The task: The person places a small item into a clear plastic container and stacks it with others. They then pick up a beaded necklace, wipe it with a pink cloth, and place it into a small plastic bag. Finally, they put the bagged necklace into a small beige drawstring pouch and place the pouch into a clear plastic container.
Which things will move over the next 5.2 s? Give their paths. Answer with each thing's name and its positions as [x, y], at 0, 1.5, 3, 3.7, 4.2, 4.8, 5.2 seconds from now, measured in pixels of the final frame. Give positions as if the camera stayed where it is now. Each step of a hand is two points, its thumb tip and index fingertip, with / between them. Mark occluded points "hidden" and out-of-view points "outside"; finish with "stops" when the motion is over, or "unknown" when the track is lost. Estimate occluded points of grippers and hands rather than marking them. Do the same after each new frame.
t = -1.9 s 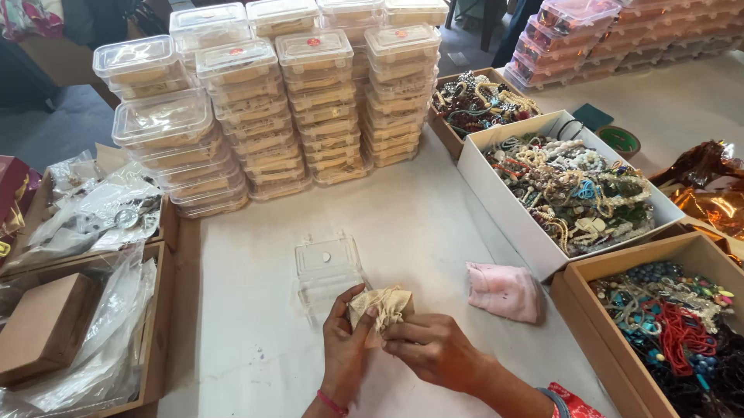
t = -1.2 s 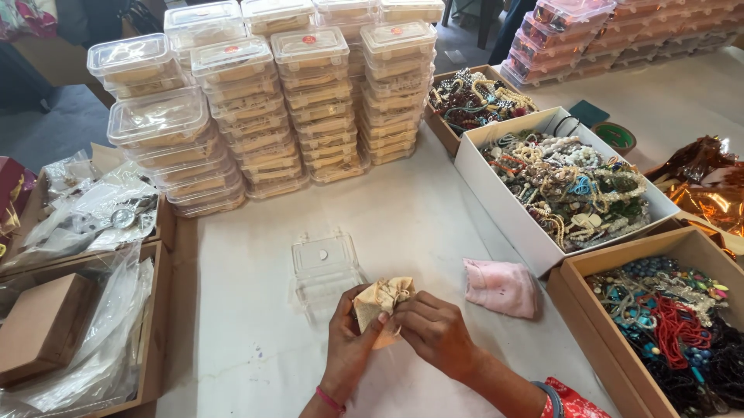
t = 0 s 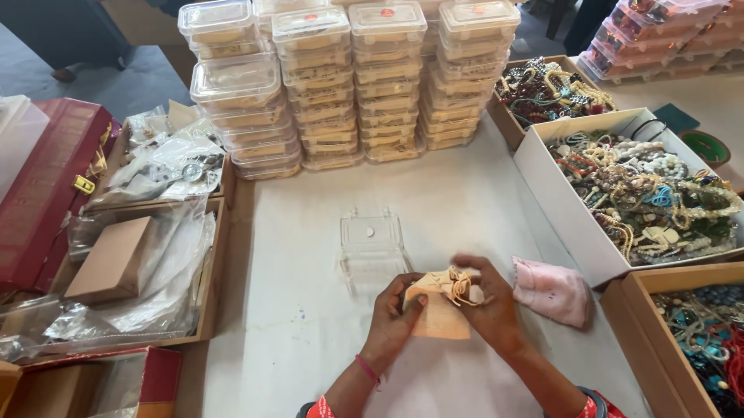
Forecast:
beige drawstring pouch: [441, 302] [429, 297] [445, 267] [413, 269] [405, 290] [399, 287] [413, 294]
small clear plastic container: [373, 252] [373, 252] [373, 250] [412, 295] [416, 273] stops
left hand: [426, 296]/[426, 279] [418, 292]/[427, 273] [376, 266]/[358, 237] [390, 315]/[392, 298] [385, 315]/[382, 283] [400, 310]/[398, 286] [406, 316]/[399, 287]
right hand: [445, 296]/[456, 260] [448, 318]/[443, 311] [464, 271]/[466, 248] [431, 271]/[432, 249] [424, 297]/[427, 280] [416, 308]/[409, 290] [448, 286]/[444, 278]

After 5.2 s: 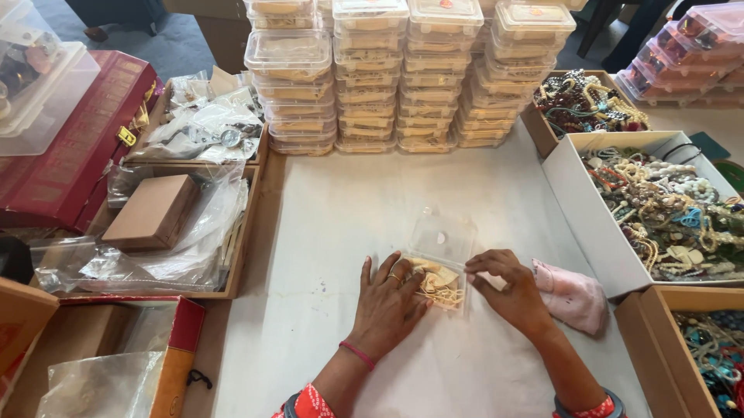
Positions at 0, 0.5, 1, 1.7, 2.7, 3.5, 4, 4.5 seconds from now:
beige drawstring pouch: [436, 282] [440, 285] [440, 286] [426, 275] [439, 241] stops
small clear plastic container: [438, 269] [440, 270] [437, 283] [427, 276] [438, 242] stops
left hand: [427, 302]/[422, 274] [424, 298]/[423, 276] [426, 301]/[424, 274] [396, 288]/[407, 268] [424, 263]/[419, 243] stops
right hand: [471, 279]/[468, 270] [460, 296]/[457, 288] [483, 265]/[465, 266] [448, 302]/[449, 278] [462, 264]/[460, 238] [457, 270]/[459, 231] [460, 265]/[461, 233] [469, 253]/[481, 222]

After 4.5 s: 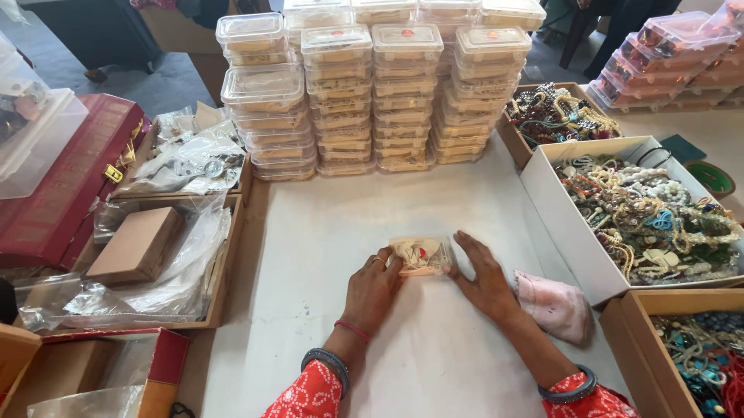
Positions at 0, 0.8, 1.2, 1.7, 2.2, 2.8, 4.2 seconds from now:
beige drawstring pouch: [420, 255] [424, 249] [421, 249] [255, 72] [278, 54] [281, 63] [281, 63]
small clear plastic container: [420, 255] [424, 249] [421, 249] [255, 71] [277, 51] [281, 61] [281, 61]
left hand: [400, 278]/[399, 258] [405, 269]/[393, 242] [395, 262]/[384, 246] [227, 104]/[214, 99] [244, 65]/[244, 69] [228, 69]/[217, 65] [410, 297]/[414, 282]
right hand: [447, 267]/[457, 236] [458, 259]/[459, 243] [454, 262]/[452, 248] [450, 268]/[450, 252] [447, 273]/[446, 256] [447, 275]/[446, 258] [653, 389]/[645, 361]

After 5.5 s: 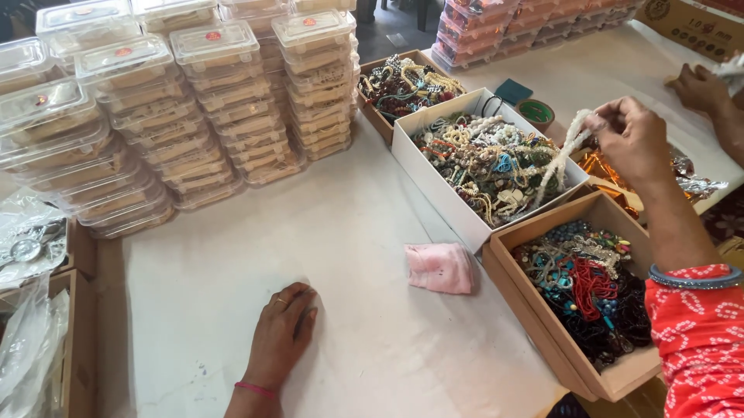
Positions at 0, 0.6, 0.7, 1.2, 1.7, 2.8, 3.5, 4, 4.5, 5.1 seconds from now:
pink cloth: [439, 268] [439, 268] [439, 268] [439, 268] [439, 268] [439, 268] [439, 268] [439, 268] [439, 268] [384, 262]
thin cream beaded necklace: hidden hidden hidden hidden [516, 131] [516, 153] [537, 87] [405, 136] [318, 294] [311, 302]
chunky white beaded necklace: [564, 157] [554, 165] [553, 166] [546, 172] stops
left hand: [311, 313]/[311, 294] [309, 311]/[310, 294] [309, 311]/[310, 294] [309, 310]/[309, 293] [309, 311]/[309, 292] [309, 308]/[310, 290] [308, 311]/[308, 293] [305, 309]/[305, 292] [197, 306]/[197, 289] [297, 361]/[289, 353]
right hand: [588, 119]/[598, 118] [522, 163]/[524, 156] [499, 171]/[498, 153] [512, 135]/[523, 123] [531, 123]/[535, 112] [522, 160]/[520, 153] [576, 23]/[578, 24] [421, 118]/[426, 112] [357, 235]/[356, 228] [394, 269]/[384, 246]

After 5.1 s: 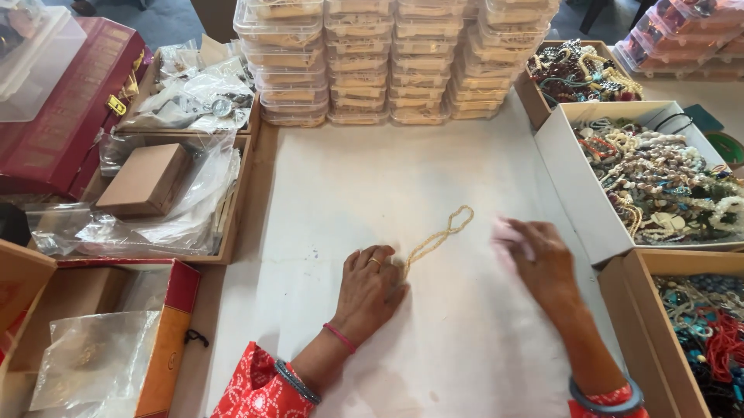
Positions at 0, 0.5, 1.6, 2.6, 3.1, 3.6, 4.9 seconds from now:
pink cloth: [509, 236] [431, 239] [423, 250] [476, 220] [451, 231] [494, 212] [491, 217]
thin cream beaded necklace: [432, 242] [423, 253] [466, 228] [433, 244] [424, 248] [443, 240] [431, 237]
left hand: [403, 286]/[398, 277] [400, 289]/[397, 279] [394, 282]/[398, 275] [391, 281]/[395, 272] [391, 280]/[392, 272] [408, 259]/[406, 249] [388, 265]/[383, 259]
right hand: [515, 245]/[514, 221] [434, 250]/[431, 230] [435, 263]/[427, 242] [484, 229]/[480, 212] [462, 241]/[453, 226] [507, 220]/[501, 202] [504, 225]/[499, 208]

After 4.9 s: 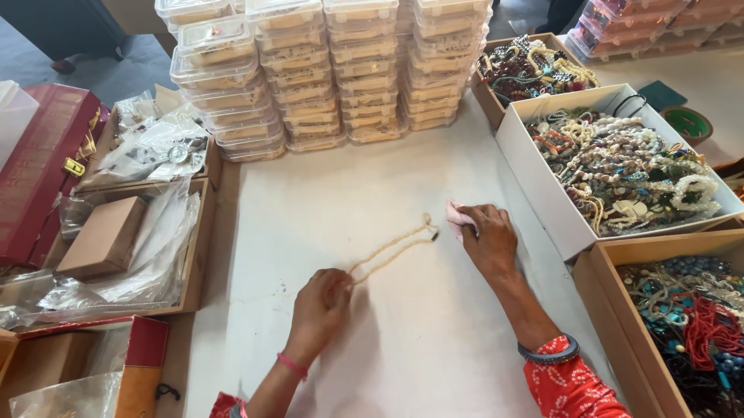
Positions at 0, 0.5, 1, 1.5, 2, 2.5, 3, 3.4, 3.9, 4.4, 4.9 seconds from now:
pink cloth: [459, 218] [459, 213] [401, 242] [379, 260] [372, 275] [378, 267] [429, 225] [445, 219] [460, 212] [459, 210] [467, 213]
thin cream beaded necklace: [393, 248] [389, 246] [390, 268] [418, 229] [430, 235] [436, 237] [402, 271] [409, 265] [434, 247] [447, 238] [445, 192]
left hand: [352, 283]/[348, 277] [366, 303]/[357, 277] [374, 317]/[377, 305] [372, 316]/[376, 303] [372, 313]/[376, 301] [372, 312]/[375, 305] [370, 311]/[374, 304] [367, 309]/[369, 303] [413, 262]/[413, 257] [432, 247]/[429, 241] [433, 192]/[424, 186]
right hand: [469, 226]/[462, 209] [459, 229]/[458, 199] [416, 257]/[398, 243] [400, 272]/[383, 259] [394, 291]/[370, 275] [402, 276]/[384, 262] [439, 240]/[430, 227] [451, 238]/[443, 224] [468, 223]/[464, 205] stops

